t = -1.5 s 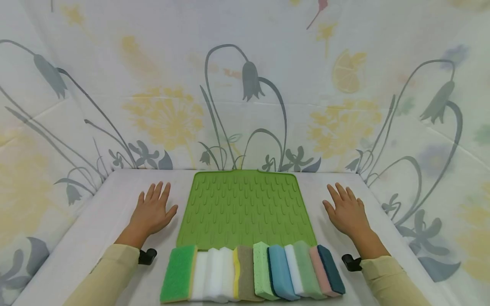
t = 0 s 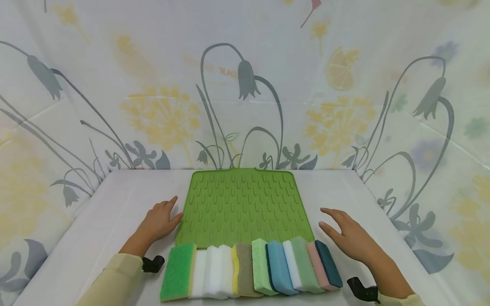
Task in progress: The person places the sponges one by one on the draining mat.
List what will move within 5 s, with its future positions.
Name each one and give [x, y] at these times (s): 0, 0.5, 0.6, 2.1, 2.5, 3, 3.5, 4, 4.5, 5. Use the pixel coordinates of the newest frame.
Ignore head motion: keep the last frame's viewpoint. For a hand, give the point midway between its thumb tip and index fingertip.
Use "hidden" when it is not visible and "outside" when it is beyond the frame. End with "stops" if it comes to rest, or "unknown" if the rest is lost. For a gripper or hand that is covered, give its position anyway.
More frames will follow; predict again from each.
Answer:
pink sponge with dark blue scourer: [325, 265] [325, 265] [325, 265] [326, 259] [322, 243] [311, 228] [295, 215] [279, 205] [267, 196] [255, 188]
left hand: [182, 205] [185, 209] [185, 210] [186, 217] stops
right hand: [322, 215] [321, 230] [319, 235] [317, 242] [314, 227] [305, 213] [290, 201] [273, 193] [261, 183] [250, 176]

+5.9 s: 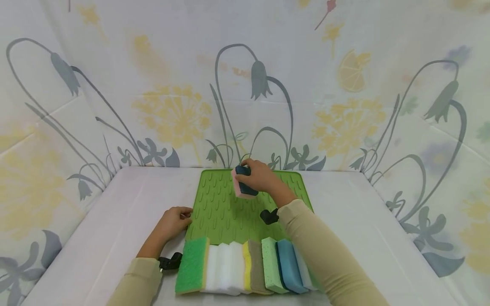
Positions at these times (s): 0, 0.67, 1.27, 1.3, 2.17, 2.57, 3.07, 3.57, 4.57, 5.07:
pink sponge with dark blue scourer: [244, 182] [232, 182] [221, 182] [221, 182] [214, 187] stops
right hand: [240, 170] [230, 170] [222, 170] [222, 170] [216, 174] [215, 176] [215, 179] [212, 181] [214, 177] [220, 176]

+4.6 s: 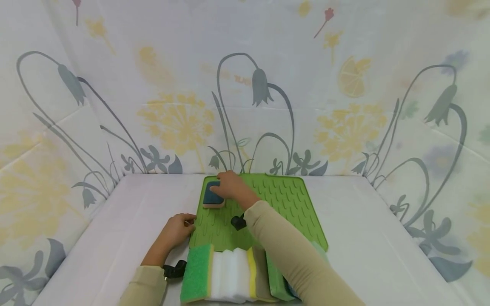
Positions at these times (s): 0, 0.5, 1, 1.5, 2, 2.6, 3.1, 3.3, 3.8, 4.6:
pale gray-green sponge: [318, 250] [318, 250] [318, 250] [318, 250] [318, 250] [318, 250] [318, 250] [318, 250] [318, 250] [332, 276]
right hand: [216, 182] [223, 182] [236, 184] [247, 192] [263, 201] [281, 211] [297, 219] [299, 222] [306, 233] [310, 246]

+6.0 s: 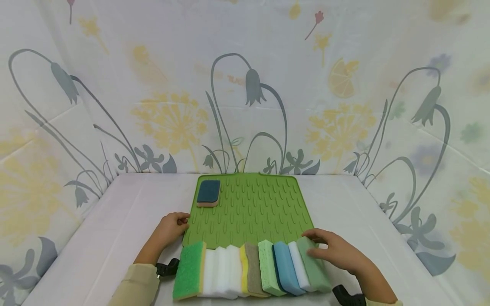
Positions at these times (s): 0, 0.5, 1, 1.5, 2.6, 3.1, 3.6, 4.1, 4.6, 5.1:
pale gray-green sponge: [313, 264] [312, 257] [306, 246] [296, 240] [278, 227] [264, 223] [250, 220] [238, 217] [229, 216] [220, 217]
right hand: [305, 241] [302, 234] [295, 227] [285, 222] [264, 210] [252, 206] [239, 203] [230, 200] [221, 200] [214, 201]

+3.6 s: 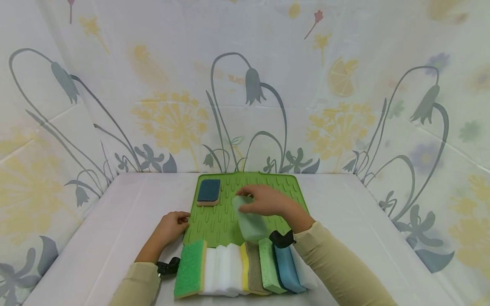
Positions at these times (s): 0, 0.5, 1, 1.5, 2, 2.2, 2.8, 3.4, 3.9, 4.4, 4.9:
pale gray-green sponge: [250, 218] [239, 216] [229, 215] [220, 216] [215, 217] [212, 218] [208, 221] stops
right hand: [239, 202] [230, 199] [222, 199] [214, 199] [210, 200] [209, 200] [204, 205] [203, 210] [202, 210] [205, 206] [211, 208]

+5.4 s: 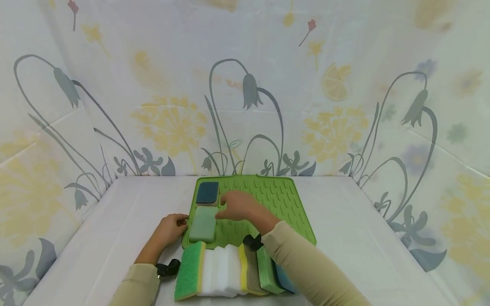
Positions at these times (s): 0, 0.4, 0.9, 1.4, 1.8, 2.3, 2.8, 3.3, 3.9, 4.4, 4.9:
white sponge: [292, 249] [292, 249] [292, 249] [292, 249] [292, 249] [292, 249] [292, 249] [303, 263] [303, 262] [302, 260] [300, 248]
right hand: [221, 210] [230, 214] [242, 220] [257, 226] [267, 230] [282, 235] [289, 239] [290, 244] [290, 245] [290, 243] [288, 231]

